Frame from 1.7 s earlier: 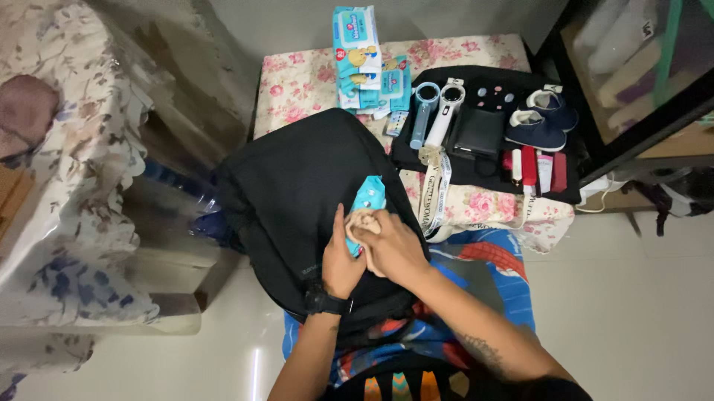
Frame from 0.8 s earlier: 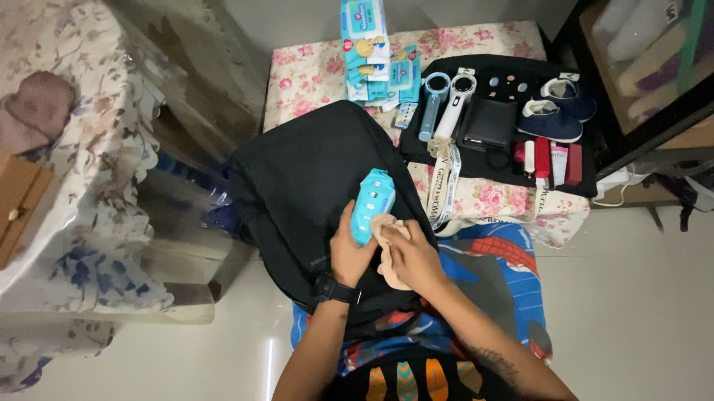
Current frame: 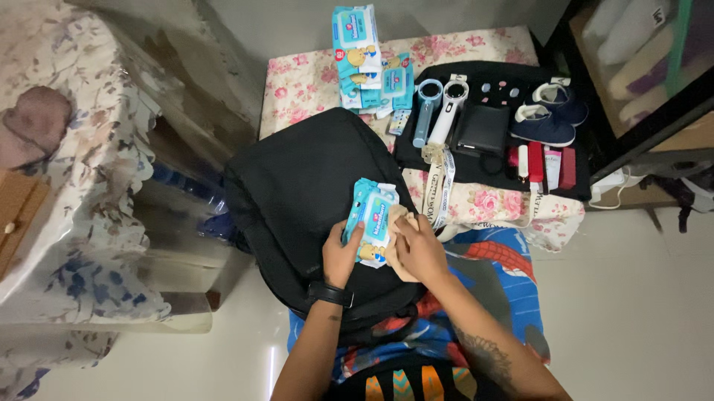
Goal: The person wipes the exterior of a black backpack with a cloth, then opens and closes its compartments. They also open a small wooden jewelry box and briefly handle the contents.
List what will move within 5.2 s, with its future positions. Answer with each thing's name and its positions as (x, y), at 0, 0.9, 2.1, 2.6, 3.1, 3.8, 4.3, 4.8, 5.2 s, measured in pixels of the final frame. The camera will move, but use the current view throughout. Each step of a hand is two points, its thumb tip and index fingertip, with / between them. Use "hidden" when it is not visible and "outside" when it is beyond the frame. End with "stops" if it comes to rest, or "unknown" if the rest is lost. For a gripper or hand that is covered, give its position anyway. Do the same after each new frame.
blue and white wet wipes pack: (371, 222) (361, 234) (367, 218) (372, 225) (366, 223) (360, 240) (358, 249) (363, 235) (353, 227)
beige cloth: (400, 239) (355, 197) (406, 219) (397, 264) (346, 219) (375, 202) (357, 207) (385, 206) (369, 229)
left hand: (360, 224)/(352, 221) (344, 227)/(345, 217) (361, 229)/(344, 216) (353, 226)/(352, 206) (338, 224)/(357, 211) (347, 221)/(363, 212) (342, 218)/(359, 207) (348, 219)/(369, 212) (342, 218)/(367, 214)
right hand: (400, 239)/(397, 220) (346, 218)/(337, 195) (409, 226)/(412, 206) (389, 234)/(385, 211) (345, 256)/(329, 237) (365, 218)/(360, 199) (351, 226)/(343, 211) (374, 222)/(373, 201) (352, 282)/(359, 236)

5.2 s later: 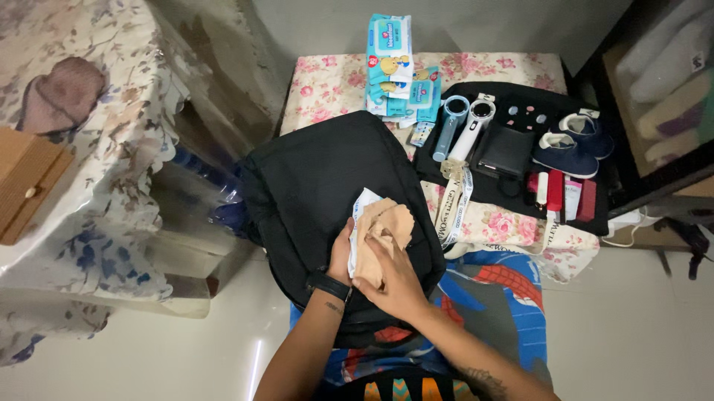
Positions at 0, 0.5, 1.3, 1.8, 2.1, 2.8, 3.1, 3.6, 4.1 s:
blue and white wet wipes pack: (363, 228) (374, 219) (361, 220) (359, 221) (358, 219) (365, 224) (370, 229) (380, 220) (376, 214)
beige cloth: (382, 232) (403, 238) (407, 261) (393, 282) (393, 280) (394, 294) (396, 296) (403, 279) (404, 275)
left hand: (353, 218)/(379, 217) (350, 219)/(357, 209) (340, 218)/(326, 205) (335, 218)/(339, 204) (335, 217)/(335, 207) (333, 214)/(335, 206) (339, 216)/(335, 207) (339, 201)/(342, 206) (341, 190)/(341, 195)
right hand: (358, 282)/(371, 237) (396, 250)/(412, 222) (420, 235)/(414, 237) (391, 249)/(394, 245) (392, 245)/(395, 249) (384, 261)/(380, 261) (391, 264)/(391, 271) (406, 245)/(402, 253) (411, 239)/(408, 245)

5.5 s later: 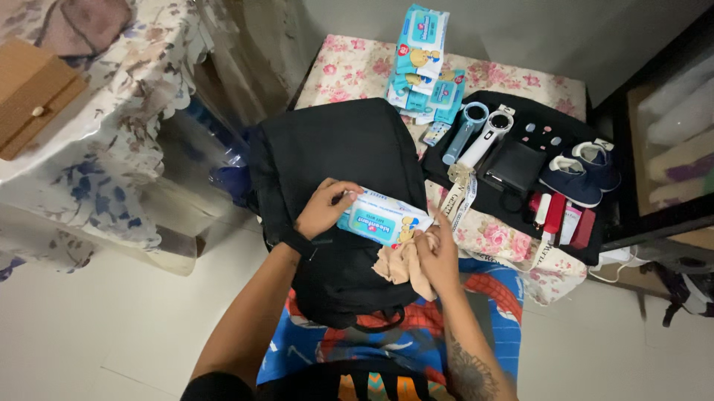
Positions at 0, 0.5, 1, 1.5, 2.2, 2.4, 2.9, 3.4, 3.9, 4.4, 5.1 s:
blue and white wet wipes pack: (383, 218) (380, 227) (383, 228) (375, 227) (372, 217) (377, 216) (370, 218) (375, 222) (377, 218) (375, 220) (369, 213)
beige cloth: (405, 264) (406, 264) (401, 265) (403, 266) (406, 266) (409, 265) (406, 268) (423, 255) (388, 203) (393, 212) (397, 218)
left hand: (356, 197)/(361, 192) (347, 213)/(350, 211) (394, 223)/(388, 205) (352, 199)/(348, 191) (340, 179)/(342, 182) (338, 187)/(335, 179) (338, 190)/(340, 185) (344, 190)/(345, 185) stops
right hand: (418, 235)/(429, 212) (424, 236)/(421, 231) (416, 248)/(407, 241) (413, 244)/(411, 237) (420, 229)/(420, 231) (418, 232)/(420, 230) (408, 240)/(408, 241) (443, 226)/(441, 223) (348, 205)/(352, 201) (360, 202)/(365, 197) (367, 214)/(373, 210)

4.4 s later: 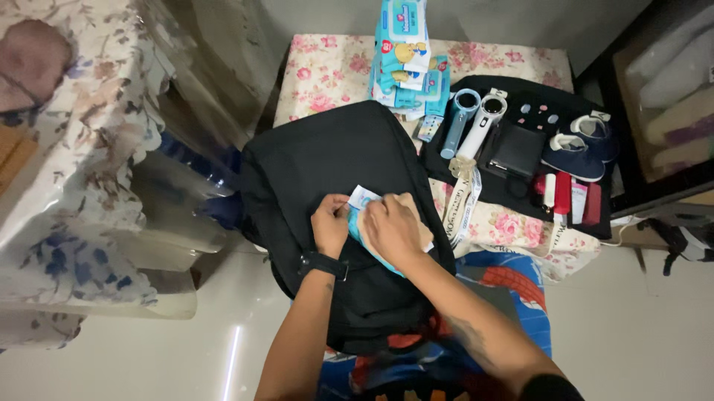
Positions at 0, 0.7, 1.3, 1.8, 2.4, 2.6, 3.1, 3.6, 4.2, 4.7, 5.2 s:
blue and white wet wipes pack: (383, 228) (375, 222) (383, 228) (378, 225) (382, 229) (375, 222) (382, 226) (379, 225) (359, 215) (361, 231) (365, 223)
beige cloth: (404, 222) (410, 228) (384, 211) (408, 244) (389, 214) (397, 223) (414, 257) (408, 265) (410, 271) (362, 195) (379, 259)
left hand: (347, 204)/(345, 198) (346, 204)/(346, 198) (341, 202)/(342, 196) (344, 203)/(344, 196) (341, 203)/(342, 196) (343, 203)/(342, 197) (349, 202)/(341, 196) (344, 199)/(344, 193) (337, 190)/(361, 190) (351, 195)/(371, 195) (347, 193)/(368, 202)
right hand: (367, 216)/(372, 211) (377, 228)/(383, 223) (353, 203)/(357, 195) (393, 234)/(398, 228) (356, 214)/(354, 207) (368, 221)/(369, 215) (403, 243)/(409, 234) (386, 262)/(411, 220) (398, 241)/(399, 230) (354, 172)/(361, 161) (366, 232)/(369, 228)

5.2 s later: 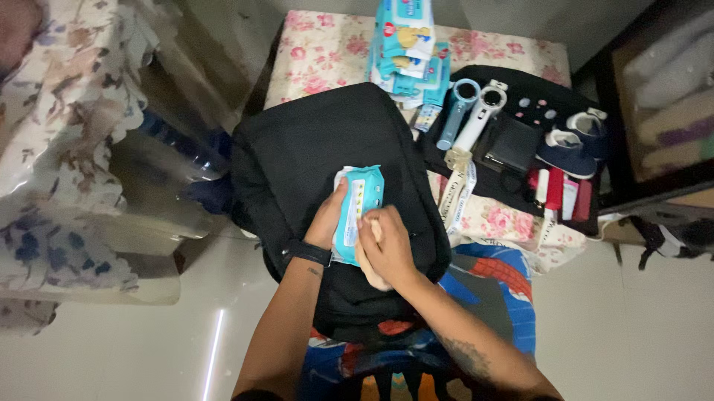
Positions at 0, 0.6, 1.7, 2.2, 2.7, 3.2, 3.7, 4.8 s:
blue and white wet wipes pack: (359, 214) (380, 233) (375, 221) (368, 206) (330, 191) (319, 197) (331, 198) (360, 218)
beige cloth: (374, 253) (389, 186) (394, 271) (400, 256) (406, 251) (394, 255) (401, 252) (360, 216)
left hand: (342, 182)/(362, 193) (364, 202)/(365, 191) (360, 194)/(361, 194) (357, 192)/(345, 181) (310, 180)/(334, 173) (306, 185)/(344, 178) (295, 183)/(338, 177) (333, 184)/(360, 190)
right hand: (360, 225)/(364, 221) (359, 187)/(367, 170) (388, 268)/(394, 254) (381, 262)/(388, 239) (396, 252)/(405, 235) (380, 263)/(390, 230) (397, 253)/(403, 230) (358, 211)/(348, 191)

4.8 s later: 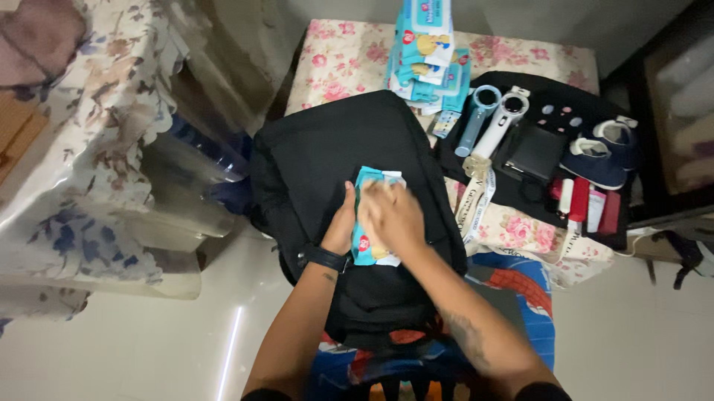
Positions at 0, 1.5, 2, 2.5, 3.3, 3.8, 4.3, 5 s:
blue and white wet wipes pack: (376, 217) (379, 219) (375, 219) (376, 219) (387, 207) (433, 99) outside outside
beige cloth: (376, 215) (415, 263) (432, 247) (448, 241) (447, 236) stops
left hand: (350, 184)/(377, 190) (375, 196)/(368, 188) (287, 211)/(275, 198) (361, 235)/(337, 203) (403, 259)/(414, 206) (417, 143)/(421, 79) outside (434, 33)/outside
right hand: (374, 210)/(365, 190) (413, 253)/(414, 237) (434, 232)/(439, 220) (452, 225)/(453, 215) (453, 220)/(452, 209) (464, 214)/(460, 206) (456, 216)/(451, 208) (453, 215)/(449, 207)

